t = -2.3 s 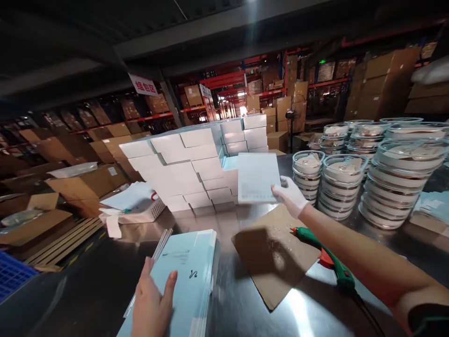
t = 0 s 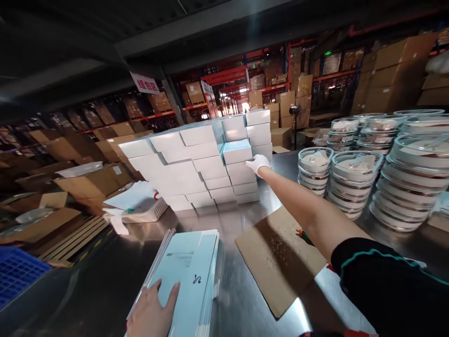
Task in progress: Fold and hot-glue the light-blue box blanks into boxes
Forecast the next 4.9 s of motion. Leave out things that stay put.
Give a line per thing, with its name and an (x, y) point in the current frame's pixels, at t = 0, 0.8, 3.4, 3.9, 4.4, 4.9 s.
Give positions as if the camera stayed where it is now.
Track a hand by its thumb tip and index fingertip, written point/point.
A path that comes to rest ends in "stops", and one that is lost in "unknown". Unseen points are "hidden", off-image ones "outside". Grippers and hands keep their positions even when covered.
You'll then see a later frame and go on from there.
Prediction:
light-blue box: (179, 279) (175, 288) (306, 293) (288, 275) (303, 304) (320, 324)
green hot glue gun: (306, 236) (306, 236) (401, 242) (364, 250) (337, 255) (368, 264)
left hand: (172, 280)/(158, 281) (171, 276)/(151, 274) (285, 273)/(264, 249) (301, 283)/(280, 256) (277, 277)/(260, 249) (289, 294)/(273, 265)
right hand: (245, 161)/(250, 159) (300, 177)/(306, 189) (390, 254)/(367, 256) unknown

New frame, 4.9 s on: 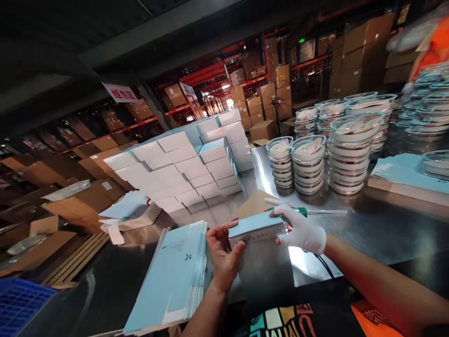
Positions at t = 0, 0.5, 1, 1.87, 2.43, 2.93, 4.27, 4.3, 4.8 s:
light-blue box: (262, 255) (279, 230) (251, 207) (265, 231) (256, 231) (262, 237) (236, 237) (236, 237) (240, 235)
green hot glue gun: (296, 213) (296, 213) (296, 213) (296, 213) (296, 213) (288, 216) (289, 198) (289, 198) (285, 213)
round clear-lidded container: (354, 129) (354, 129) (376, 102) (285, 192) (261, 227) hidden hidden hidden hidden
left hand: (240, 240)/(232, 226) (254, 251)/(254, 222) (231, 231)/(211, 215) (254, 250)/(237, 232) (258, 253)/(243, 231) (258, 250)/(249, 233) (244, 233)/(233, 223) (243, 233)/(232, 223) (237, 234)/(235, 223)
right hand: (269, 239)/(263, 216) (266, 233)/(254, 198) (359, 106)/(369, 115) (296, 169)/(301, 172) (278, 236)/(274, 214) (282, 209)/(280, 202) unknown

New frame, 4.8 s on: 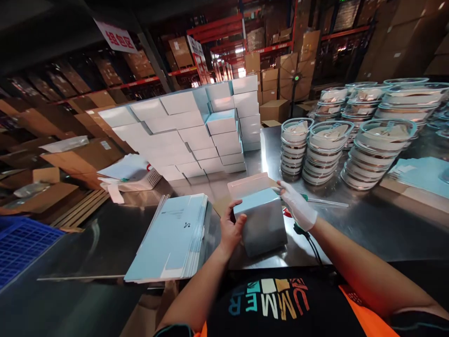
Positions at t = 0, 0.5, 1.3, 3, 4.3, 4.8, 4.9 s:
light-blue box: (260, 220) (255, 223) (245, 166) (218, 110) stops
light-blue box: (168, 236) (168, 236) (168, 236) (254, 207) (259, 225) (251, 226) (252, 229)
green hot glue gun: (298, 206) (298, 206) (298, 206) (298, 206) hidden (298, 187) (292, 196)
left hand: (244, 214)/(240, 203) (249, 223)/(242, 209) (190, 209)/(181, 201) (250, 231)/(236, 211) (252, 217)/(239, 202) (240, 212)/(228, 199) (235, 210)/(225, 197)
right hand: (278, 191)/(275, 186) (272, 219)/(269, 206) (257, 172)/(263, 163) (265, 200)/(262, 197) unknown

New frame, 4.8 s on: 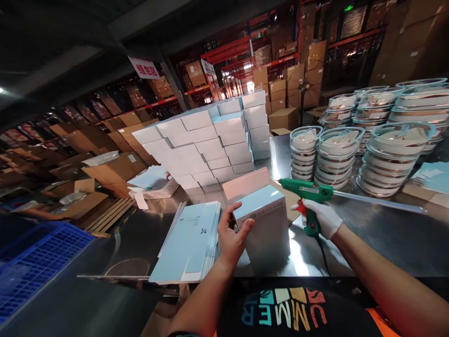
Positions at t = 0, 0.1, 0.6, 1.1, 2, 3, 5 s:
light-blue box: (262, 229) (263, 232) (273, 233) (266, 235) (232, 178) (287, 228) (271, 232)
green hot glue gun: (307, 194) (303, 203) (297, 205) (297, 205) (297, 205) hidden hidden
round clear-lidded container: (307, 138) (307, 138) (307, 138) (307, 138) (308, 139) (291, 204) hidden
left hand: (251, 218)/(240, 205) (247, 215)/(237, 204) (254, 222)/(250, 211) (256, 225)/(259, 215) (213, 201)/(192, 191) (279, 248)/(262, 225) (268, 222)/(257, 211)
right hand: (300, 200)/(298, 206) (301, 196)/(298, 209) (279, 197)/(268, 189) (284, 223)/(274, 216) (305, 140)/(306, 146) (301, 192)/(299, 188) unknown

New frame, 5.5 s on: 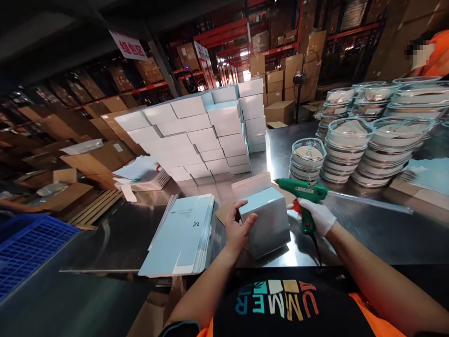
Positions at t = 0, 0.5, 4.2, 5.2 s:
light-blue box: (264, 221) (267, 219) (223, 96) (223, 96)
light-blue box: (179, 234) (179, 234) (248, 224) (256, 219)
green hot glue gun: (303, 192) (305, 213) hidden (303, 186)
left hand: (254, 212)/(246, 203) (253, 215)/(250, 204) (228, 220)/(217, 206) (249, 214)/(235, 201)
right hand: (295, 196)/(292, 206) (276, 195)/(272, 190) unknown

